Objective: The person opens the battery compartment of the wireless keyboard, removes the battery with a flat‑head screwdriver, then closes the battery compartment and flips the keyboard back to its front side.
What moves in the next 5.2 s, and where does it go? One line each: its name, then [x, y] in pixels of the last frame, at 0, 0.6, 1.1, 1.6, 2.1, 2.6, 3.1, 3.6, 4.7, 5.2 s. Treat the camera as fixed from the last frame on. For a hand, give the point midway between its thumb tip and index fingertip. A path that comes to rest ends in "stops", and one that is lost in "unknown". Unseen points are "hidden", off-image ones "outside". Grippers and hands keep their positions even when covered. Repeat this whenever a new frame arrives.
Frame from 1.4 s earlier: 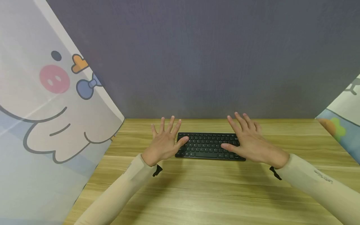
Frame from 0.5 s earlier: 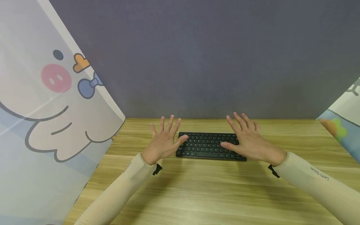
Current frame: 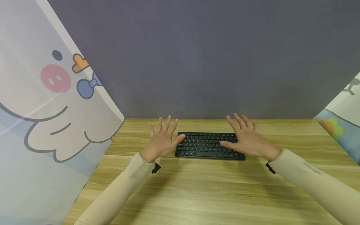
black wireless keyboard: [210, 146] [210, 146] [210, 146] [210, 146] [209, 145] [209, 145] [209, 145] [208, 141] [194, 134] [191, 130]
left hand: [180, 127] [180, 131] [179, 136] [176, 143] [175, 149] [172, 153] [172, 154] [172, 154] [173, 155] [184, 144]
right hand: [226, 130] [216, 135] [209, 143] [202, 147] [200, 147] [197, 147] [196, 147] [197, 143] [187, 131] [186, 126]

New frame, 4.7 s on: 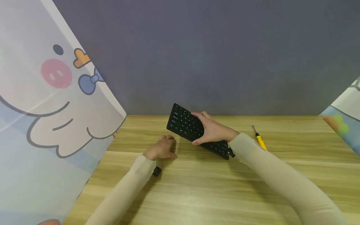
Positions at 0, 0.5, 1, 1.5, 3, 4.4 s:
black wireless keyboard: [198, 131] [194, 127] [192, 124] [191, 120] [205, 119] [212, 117]
left hand: [176, 152] [187, 141] [191, 137] [190, 139] [201, 142] [201, 138]
right hand: [191, 128] [189, 123] [189, 120] [191, 117] [208, 110] [223, 97]

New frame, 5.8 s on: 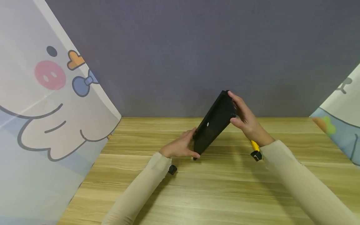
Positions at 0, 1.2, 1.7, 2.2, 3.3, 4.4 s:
black wireless keyboard: [214, 124] [206, 132] [205, 134] [206, 137] [206, 142] [205, 144]
left hand: [199, 143] [182, 144] [180, 143] unknown
right hand: [232, 104] [232, 125] [233, 130] [234, 136] [232, 147] [225, 134]

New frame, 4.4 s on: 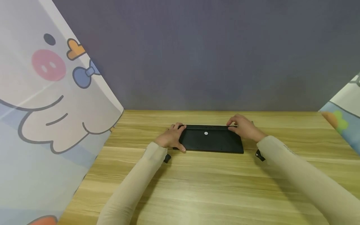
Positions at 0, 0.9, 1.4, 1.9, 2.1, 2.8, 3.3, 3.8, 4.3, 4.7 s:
small black battery cover: [232, 128] [233, 126] [233, 126] [233, 126] [233, 126] [233, 126] [233, 126] [228, 119] [226, 118] [225, 118]
right hand: [231, 129] [229, 128] [230, 128] [230, 128] [229, 128] [230, 127] [232, 127] [231, 121] [228, 119] [227, 119]

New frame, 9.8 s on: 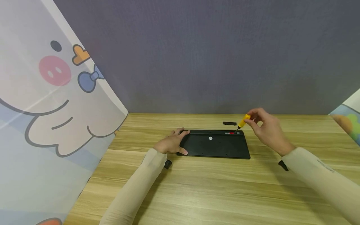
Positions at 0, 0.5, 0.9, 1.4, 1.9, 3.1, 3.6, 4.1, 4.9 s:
yellow-handled screwdriver: [242, 123] [240, 123] [239, 123] [243, 123] [241, 122] [246, 120] [247, 121] [249, 122] [253, 127]
right hand: [249, 119] [247, 120] [246, 120] [246, 120] [245, 112] [255, 112] [257, 113] [258, 115] [264, 123]

